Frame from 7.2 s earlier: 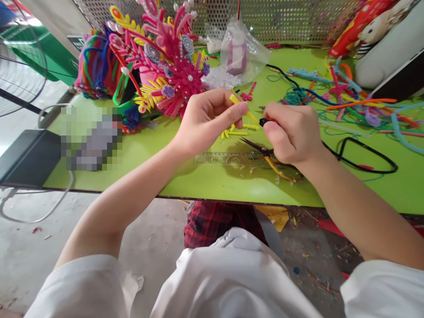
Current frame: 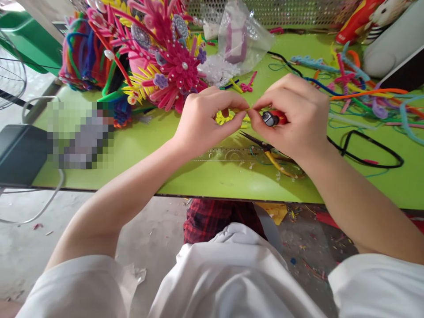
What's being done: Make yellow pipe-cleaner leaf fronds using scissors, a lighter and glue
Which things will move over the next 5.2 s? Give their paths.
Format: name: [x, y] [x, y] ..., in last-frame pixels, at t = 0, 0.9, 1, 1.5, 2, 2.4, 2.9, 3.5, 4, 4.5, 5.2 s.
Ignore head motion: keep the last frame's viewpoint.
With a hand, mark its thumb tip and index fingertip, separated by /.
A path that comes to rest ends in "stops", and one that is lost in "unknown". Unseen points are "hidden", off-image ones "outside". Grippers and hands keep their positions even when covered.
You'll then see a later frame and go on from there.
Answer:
red lighter: [274, 117] [293, 90] [296, 88] [291, 90] [269, 114] [274, 104] [277, 101] [274, 111] [283, 94] [297, 90] [278, 109]
short yellow pipe-cleaner piece: [248, 110] [254, 112] [256, 111] [254, 111] [240, 124] stops
short yellow pipe-cleaner piece: [238, 127] [238, 127] [238, 127] [238, 127] [238, 127] [234, 123] [244, 106] [256, 97] [250, 101] [246, 100] [255, 91]
left hand: [243, 111]/[246, 111] [243, 142]/[272, 104] [245, 142]/[272, 102] [244, 143]/[267, 102] [223, 120]/[226, 114] [228, 121]/[228, 124] [239, 111]/[240, 112] [243, 101]/[242, 108] [244, 106]/[241, 113] outside/[174, 63] [242, 95]/[236, 105]
right hand: [254, 111]/[252, 114] [262, 104]/[264, 112] [260, 104]/[262, 113] [247, 98]/[264, 113] [254, 120]/[275, 124] [254, 107]/[274, 121] [246, 98]/[253, 107] [265, 96]/[271, 122] [253, 92]/[257, 103] [255, 92]/[260, 100] [273, 93]/[272, 120]

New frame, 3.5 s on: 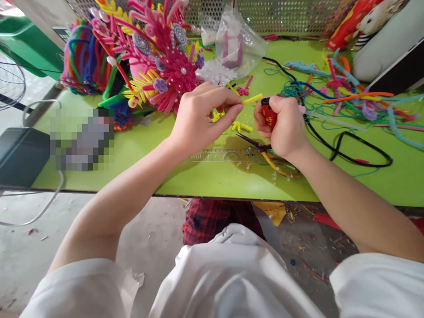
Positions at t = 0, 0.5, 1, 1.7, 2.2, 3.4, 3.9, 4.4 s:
red lighter: [269, 113] [276, 97] [289, 94] [272, 111] hidden [277, 105] [271, 111] hidden
short yellow pipe-cleaner piece: [250, 101] [245, 105] [242, 104] [248, 96] [251, 98] [243, 106] [249, 97] [248, 98]
left hand: [239, 104]/[239, 111] [241, 109]/[238, 115] outside/[174, 70] [238, 99]/[232, 108] [238, 100]/[232, 109] [242, 108]/[235, 111] [237, 102]/[234, 110] [238, 104]/[232, 110]
right hand: [259, 99]/[266, 124] [249, 96]/[252, 106] [250, 96]/[255, 103] [267, 97]/[267, 122] unknown

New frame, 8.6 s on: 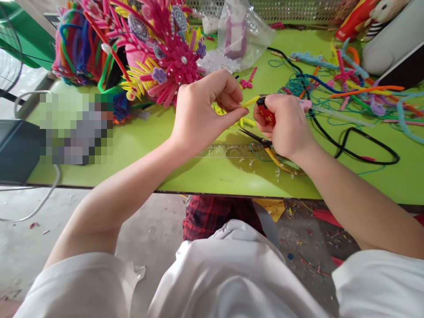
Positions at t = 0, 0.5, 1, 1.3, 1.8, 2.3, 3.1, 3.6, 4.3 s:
red lighter: hidden [285, 95] [293, 95] [280, 104] [275, 105] [281, 104] [277, 116] [277, 110] [276, 102]
short yellow pipe-cleaner piece: [249, 102] [251, 103] [252, 95] [252, 82] [257, 88] [257, 98] [254, 101] [261, 98] [256, 103]
left hand: [248, 112]/[237, 106] [249, 112]/[241, 103] [242, 100]/[243, 101] [244, 90]/[238, 91] [241, 98]/[242, 101] [245, 104]/[243, 103] [250, 117]/[249, 105] [247, 125]/[265, 97] [254, 106]/[251, 110]

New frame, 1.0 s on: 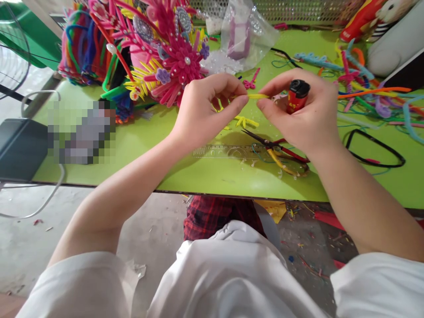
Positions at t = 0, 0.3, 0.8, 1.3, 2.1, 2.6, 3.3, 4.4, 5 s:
red lighter: [297, 96] [283, 105] [279, 106] [285, 106] [281, 118] [280, 112] [280, 103] [283, 111] [269, 111]
short yellow pipe-cleaner piece: [255, 96] [256, 84] [260, 90] [261, 99] [258, 103] [264, 100] [259, 104] [251, 107] [239, 119]
left hand: [245, 101]/[246, 102] [248, 91]/[242, 92] [244, 99]/[246, 103] [248, 105]/[246, 104] [253, 119]/[253, 107] [249, 126]/[268, 98] [257, 107]/[254, 111] [252, 107]/[244, 116] [232, 118]/[230, 120]
right hand: [259, 101]/[263, 102] [278, 84]/[278, 120] [270, 91]/[273, 122] [257, 107]/[257, 103] [259, 110]/[264, 110] unknown

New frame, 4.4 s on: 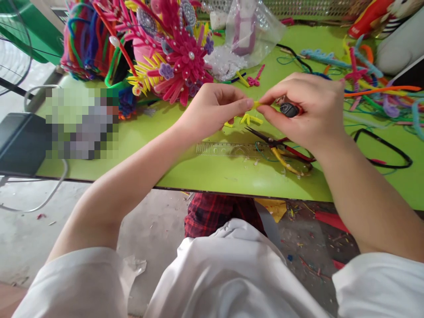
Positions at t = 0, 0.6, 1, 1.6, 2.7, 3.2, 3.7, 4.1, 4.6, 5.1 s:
red lighter: [289, 109] [274, 109] [243, 70] [273, 96] hidden [271, 99] [272, 98] [272, 98] [271, 104] [269, 105]
short yellow pipe-cleaner piece: [256, 104] [243, 116] hidden hidden hidden hidden hidden hidden hidden hidden
short yellow pipe-cleaner piece: [242, 79] [242, 79] [244, 78] [249, 77] [255, 80] [254, 81] [256, 84] stops
left hand: [257, 104]/[248, 114] [236, 116]/[233, 118] [213, 92]/[217, 91] [239, 86]/[245, 88] [252, 84]/[247, 94] [254, 86]/[244, 99] [254, 89]/[242, 103] [253, 88]/[244, 103] [254, 86]/[251, 85] [255, 86]/[250, 86]
right hand: [258, 111]/[258, 109] [253, 110]/[254, 111] [241, 79]/[245, 77] [260, 67]/[261, 107] unknown

